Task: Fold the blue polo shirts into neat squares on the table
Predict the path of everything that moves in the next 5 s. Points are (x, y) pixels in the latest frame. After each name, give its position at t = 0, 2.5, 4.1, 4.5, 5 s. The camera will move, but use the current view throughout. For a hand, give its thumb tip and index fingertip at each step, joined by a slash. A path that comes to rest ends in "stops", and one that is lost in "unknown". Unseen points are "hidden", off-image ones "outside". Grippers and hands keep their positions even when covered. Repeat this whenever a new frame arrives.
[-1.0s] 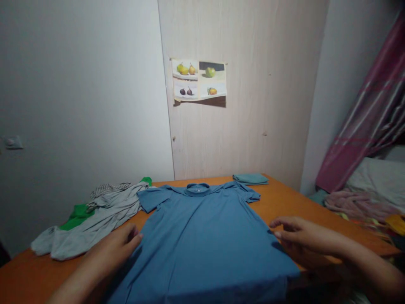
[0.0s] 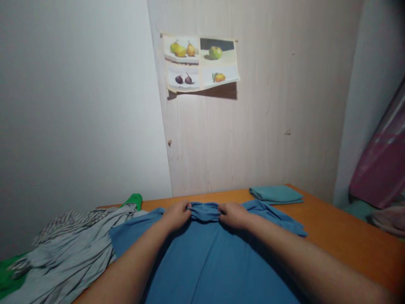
blue polo shirt: (212, 269) (213, 255) (210, 252) (207, 256) (210, 253)
left hand: (189, 211)/(191, 212) (189, 207)/(185, 208) (196, 206)/(192, 207) (196, 201)/(195, 204) (195, 199)/(192, 195)
right hand: (222, 217)/(218, 215) (218, 200)/(222, 201) (219, 225)/(206, 204) (221, 227)/(218, 224) (217, 189)/(216, 183)

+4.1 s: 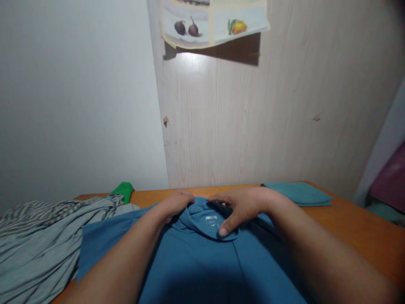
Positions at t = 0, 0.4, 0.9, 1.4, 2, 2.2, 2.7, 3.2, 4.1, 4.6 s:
blue polo shirt: (212, 270) (208, 272) (211, 264) (213, 265) (213, 264) (211, 267) (206, 295) (209, 298) outside (200, 303)
left hand: (195, 203)/(191, 204) (196, 197)/(195, 200) (195, 194)/(191, 188) (197, 201)/(199, 198) (187, 199)/(188, 196) (183, 201)/(182, 195) (171, 255)/(171, 251) (164, 252)/(167, 254) (107, 229)/(110, 229) (111, 238)/(110, 237)
right hand: (228, 236)/(208, 202) (228, 233)/(224, 229) (223, 183)/(222, 175) (224, 190)/(226, 194) (230, 204)/(222, 196) (228, 206)/(222, 196) (241, 257)/(235, 236) (250, 241)/(248, 243) (250, 245)/(245, 245) (253, 248)/(251, 253)

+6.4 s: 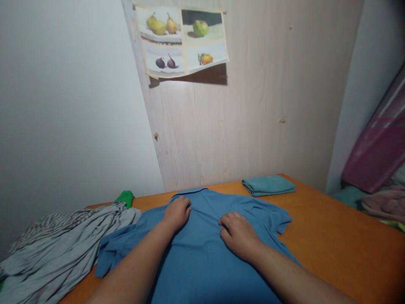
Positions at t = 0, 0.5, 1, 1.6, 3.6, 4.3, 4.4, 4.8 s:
blue polo shirt: (204, 260) (202, 257) (202, 251) (206, 252) (139, 302) outside outside outside
left hand: (190, 209)/(191, 208) (187, 199)/(188, 200) (182, 194)/(180, 194) (208, 209)/(201, 199) (113, 277)/(122, 263) outside outside unknown
right hand: (224, 229)/(220, 228) (224, 229)/(219, 227) (224, 229)/(219, 228) (223, 229)/(219, 227) (199, 243)/(201, 245) (147, 275)/(147, 277) (175, 215)/(177, 224) unknown

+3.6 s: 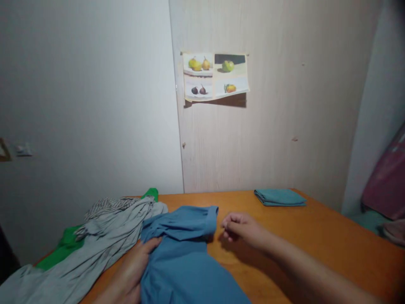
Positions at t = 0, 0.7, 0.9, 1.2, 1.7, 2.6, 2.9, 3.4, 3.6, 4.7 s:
blue polo shirt: (180, 262) outside outside (168, 288) (224, 259) (223, 269) (228, 265) (224, 250) (224, 246) (219, 247)
left hand: (163, 242)/(164, 236) (96, 229)/(106, 230) (83, 218)/(91, 217) unknown
right hand: (222, 229)/(222, 232) (184, 246)/(182, 249) (209, 204)/(209, 211) unknown

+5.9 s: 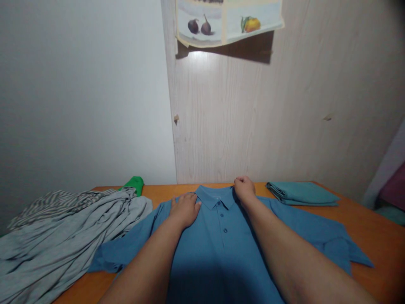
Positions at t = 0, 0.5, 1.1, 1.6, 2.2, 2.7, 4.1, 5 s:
blue polo shirt: (225, 262) (224, 263) (226, 260) (240, 271) (240, 293) outside outside outside
left hand: (200, 203)/(199, 198) (215, 203)/(218, 199) (226, 216)/(225, 203) (228, 217)/(224, 202) (230, 241)/(224, 233) outside outside outside
right hand: (237, 181)/(235, 182) (237, 186)/(236, 185) (235, 185)/(235, 186) (269, 241)/(261, 227) (341, 228)/(349, 244) outside outside unknown

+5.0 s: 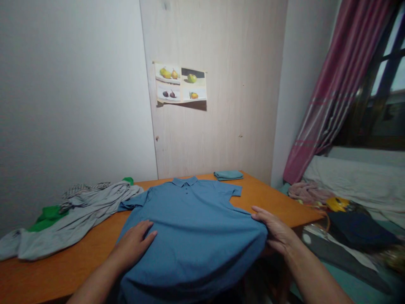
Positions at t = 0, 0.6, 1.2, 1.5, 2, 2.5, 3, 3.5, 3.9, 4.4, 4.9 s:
blue polo shirt: (190, 228) (189, 226) (188, 225) (187, 223) (186, 225) (183, 223) (177, 219) (180, 218) (181, 216) (182, 221) (183, 224)
left hand: (156, 232)/(153, 224) (156, 232)/(153, 224) (151, 239)/(146, 228) (145, 241)/(141, 229) (132, 235)/(130, 231) (128, 215)/(132, 208) (133, 201)/(135, 203) (138, 187)/(141, 191) (146, 199)/(149, 199) (135, 239)/(129, 247) (129, 260)/(123, 269)
right hand: (252, 216)/(251, 208) (233, 212)/(230, 207) (226, 214)/(228, 205) (221, 218)/(226, 209) (223, 218)/(228, 210) (199, 214)/(200, 207) (181, 211)/(181, 206) (160, 193)/(161, 199) (160, 193)/(161, 191) (159, 181)/(157, 180) (161, 176)/(159, 175)

